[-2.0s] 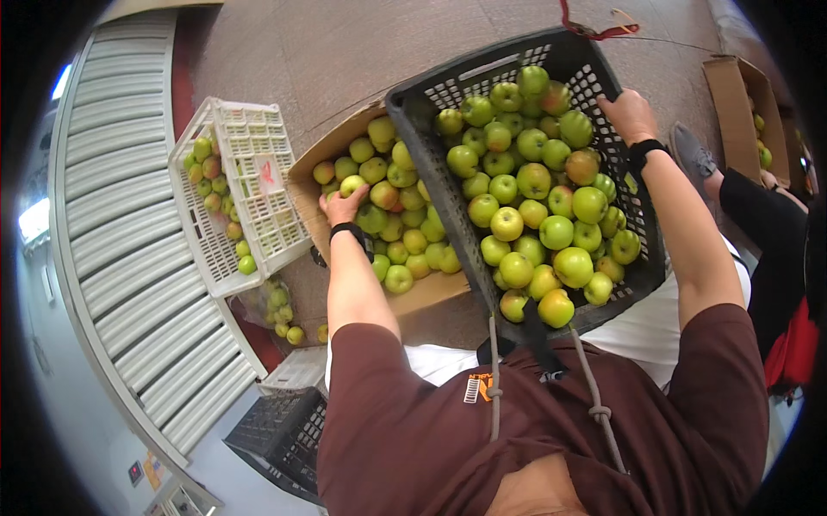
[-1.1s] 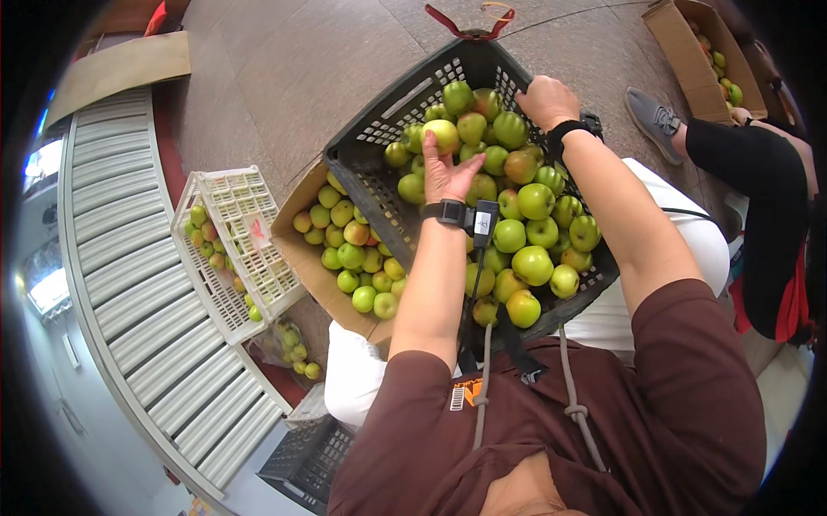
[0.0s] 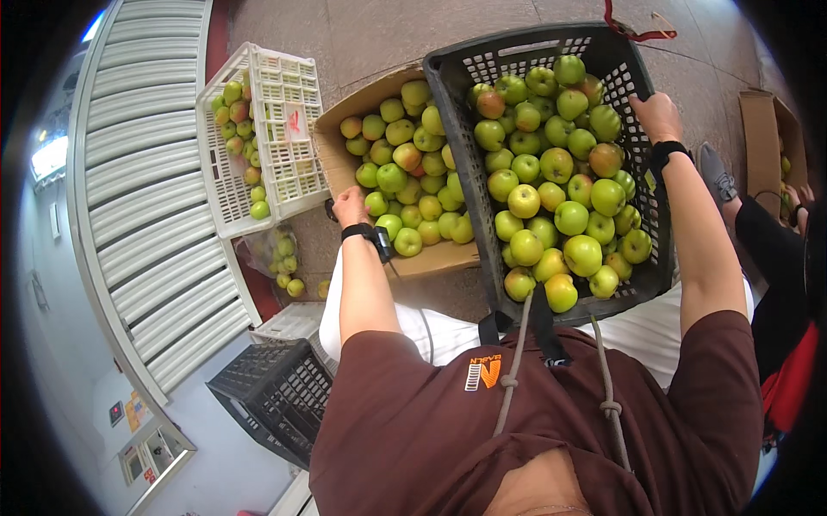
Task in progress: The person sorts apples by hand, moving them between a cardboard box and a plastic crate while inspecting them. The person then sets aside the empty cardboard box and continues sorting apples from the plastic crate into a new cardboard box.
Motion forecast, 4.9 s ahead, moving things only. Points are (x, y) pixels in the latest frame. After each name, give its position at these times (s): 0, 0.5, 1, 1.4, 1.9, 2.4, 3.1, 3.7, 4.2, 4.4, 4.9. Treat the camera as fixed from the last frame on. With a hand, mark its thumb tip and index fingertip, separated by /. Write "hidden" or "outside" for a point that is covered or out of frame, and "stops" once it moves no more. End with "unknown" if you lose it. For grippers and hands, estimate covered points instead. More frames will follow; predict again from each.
yellow apple with red blush: hidden (408, 156) (397, 159) (342, 142) (491, 130) (534, 120) (541, 94) stops
green apple: hidden hidden hidden (388, 132) (515, 154) (515, 149) (515, 142) stops
left hand: (357, 182)/(354, 184) (425, 154)/(394, 156) (411, 156)/(378, 166) (331, 157)/(353, 121) (480, 117)/(490, 125) (531, 110)/(532, 118) (339, 169)/(340, 169) (404, 225)/(379, 213) (413, 234)/(396, 221) (435, 247)/(403, 228) (429, 211)/(414, 216)

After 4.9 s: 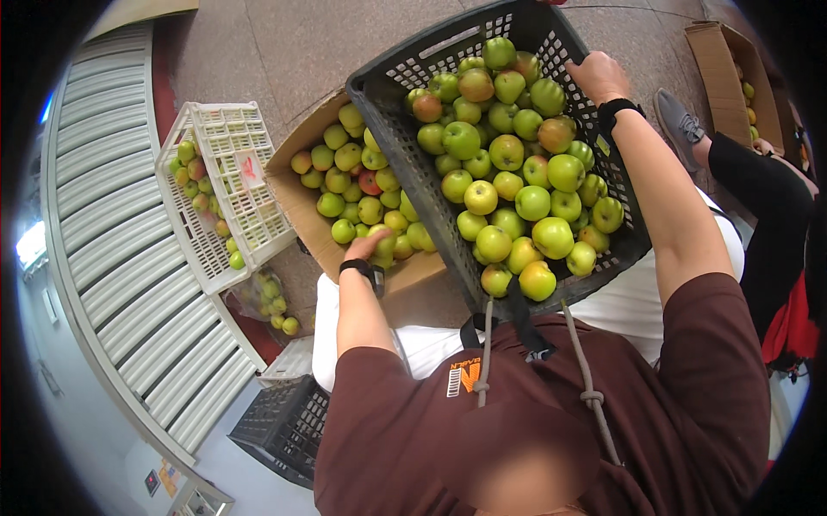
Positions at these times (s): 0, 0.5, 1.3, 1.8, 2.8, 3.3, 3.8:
black plastic crate: (501, 155) (498, 158) (495, 155) (501, 158) (530, 246) (513, 190) (512, 158)
green apple: hidden (376, 132) (445, 103) stops
green apple: hidden (436, 122) (491, 121) stops
left hand: (394, 227)/(383, 234) (328, 141)/(379, 97) (433, 107)/(432, 106) (279, 226)/(296, 231) (366, 262)/(367, 261) (356, 248)/(357, 245) (426, 203)/(411, 203)
right hand: (571, 61)/(587, 63) (570, 61)/(582, 61) (568, 62)/(577, 61) (565, 55)/(579, 57) (537, 345)/(531, 327) (504, 312)/(488, 284) (507, 311)/(500, 288)

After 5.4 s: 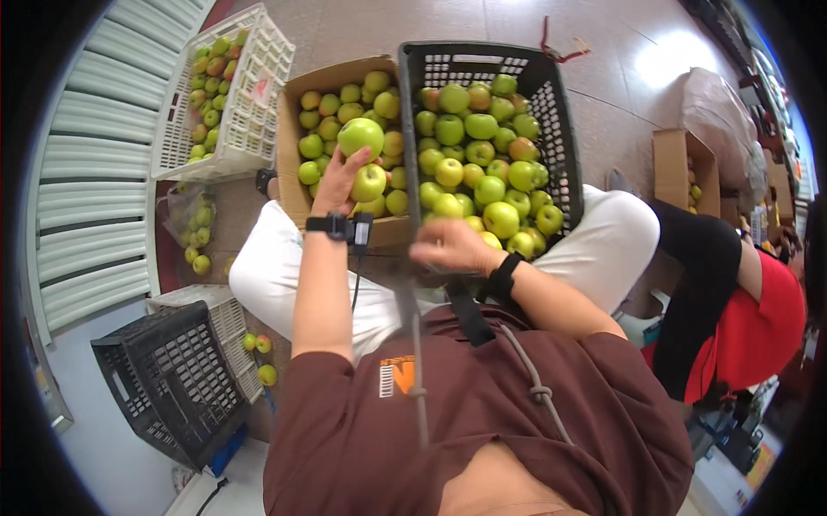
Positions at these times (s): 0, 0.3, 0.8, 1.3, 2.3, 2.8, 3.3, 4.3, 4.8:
green apple: (360, 138) (452, 200) (465, 146) stops
yellow-green apple: (367, 182) (427, 248) (414, 226) (479, 185) (469, 189) stops
green apple: hidden hidden hidden hidden (312, 146) (312, 146) (312, 148) (444, 175) (431, 204)
green apple: hidden hidden hidden hidden hidden hidden hidden (461, 196) (488, 162)
left hand: (374, 149)/(370, 139) (448, 211)/(442, 187) (413, 194)/(426, 195) (395, 172)/(416, 174) (297, 164)/(295, 165) (329, 172)/(310, 161) (322, 139)/(308, 166) (425, 175)/(434, 161) (427, 205)/(428, 187)
right hand: (422, 253)/(430, 242) (450, 196)/(450, 177) (480, 166)/(481, 161) (463, 183)/(475, 169) (453, 225)/(464, 222) (452, 228)/(465, 231) (452, 229)/(465, 234) (465, 174)/(445, 176) (486, 170)/(496, 155)

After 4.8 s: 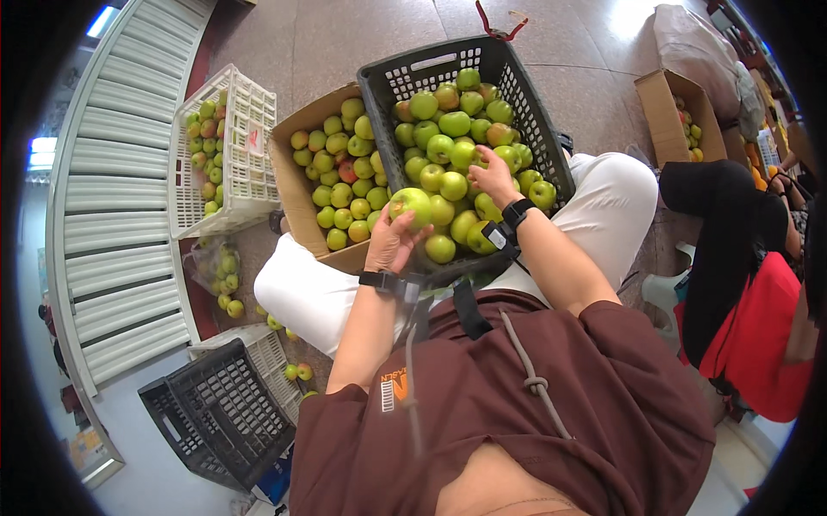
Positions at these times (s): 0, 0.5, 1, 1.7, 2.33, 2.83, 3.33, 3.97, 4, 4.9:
green apple: (410, 208) (462, 171) (513, 171) (517, 180) stops
yellow-green apple: hidden hidden hidden (357, 128) (370, 134) (332, 132) (396, 166) (228, 203) (251, 209) (485, 112)
light green apple: hidden hidden hidden hidden hidden (353, 144) (435, 166) (476, 149) (474, 150) (467, 156)
left hand: (410, 209)/(409, 194) (400, 199)/(417, 190) (365, 196)/(375, 193) (317, 163)/(315, 165) (378, 130)/(364, 137) (324, 133)/(338, 134) (372, 168)/(397, 148) (237, 235)/(226, 178) (256, 236)/(250, 183) (343, 197)/(346, 195)
right hand: (467, 163)/(474, 148) (455, 165)/(463, 152) (503, 170)/(506, 150) (446, 234)/(455, 229) (443, 234)/(454, 237) (440, 230)/(449, 233) (446, 161)/(445, 150) (465, 162)/(483, 128) (464, 163)/(482, 130) (463, 113)/(483, 96)

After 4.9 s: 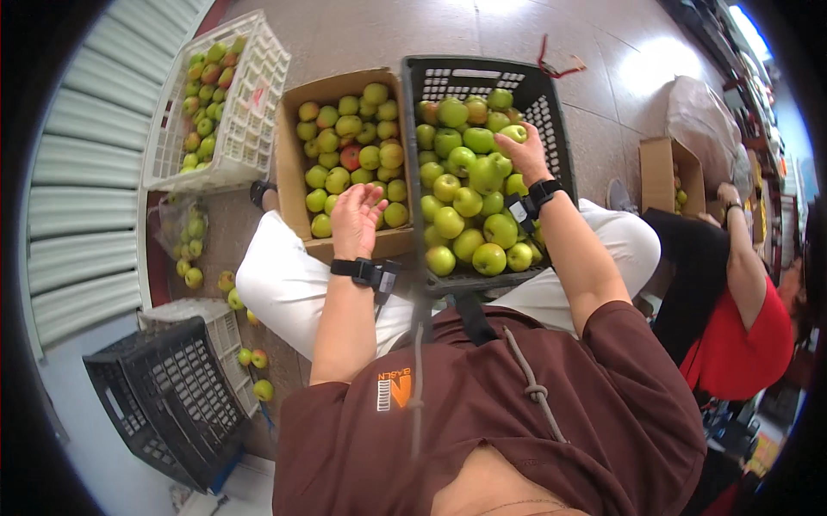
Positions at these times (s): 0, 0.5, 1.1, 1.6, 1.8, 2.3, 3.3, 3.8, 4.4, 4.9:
black plastic crate: (486, 170) (486, 170) (482, 163) (478, 151) (475, 153) (483, 170) stops
pale yellow apple: hidden hidden hidden hidden (390, 140) (347, 150) (464, 226) (505, 185) (509, 202) (509, 202)
green apple: hidden hidden hidden hidden hidden (387, 159) (485, 173) stops
left hand: (356, 185)/(359, 185) (338, 192)/(340, 192) (386, 157)/(376, 139) (413, 164)/(394, 146) (399, 141)/(385, 142) (320, 151)/(355, 134) (439, 219)/(447, 201) (391, 191)/(402, 188) (295, 159)/(295, 160) (329, 136)/(315, 137)
right hand: (495, 133)/(515, 121) (431, 127)/(450, 106) (420, 136)/(429, 123) (419, 137)/(431, 122) (419, 134)/(430, 122) (411, 144)/(428, 126) (473, 214)/(463, 207) (509, 191)/(520, 172) (468, 221)/(465, 219) (467, 214)/(466, 215)

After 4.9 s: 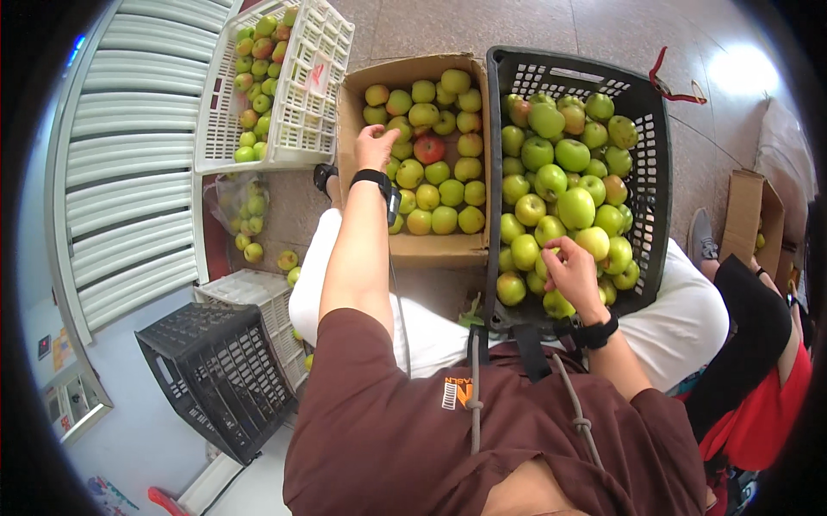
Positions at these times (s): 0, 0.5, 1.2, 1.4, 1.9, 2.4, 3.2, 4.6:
yellow-green apple with orange blush: (399, 129) (423, 117) (374, 135) (490, 241) (557, 286) (505, 229) (525, 225) hidden
light green apple: hidden hidden (428, 117) (539, 223) (582, 241) (613, 204) hidden hidden
left hand: (401, 126)/(385, 124) (438, 114)/(405, 117) (348, 150)/(389, 107) (446, 255)/(502, 191) (552, 313)/(563, 262) (514, 247)/(500, 206) (519, 235)/(507, 196) (343, 94)/(332, 88)
right hand: (548, 249)/(547, 247) (549, 250)/(546, 249) (561, 236)/(551, 229) (567, 240)/(551, 210) (583, 251)/(592, 212) (604, 203)/(624, 184) (537, 211)/(535, 191) (474, 176)/(478, 168)

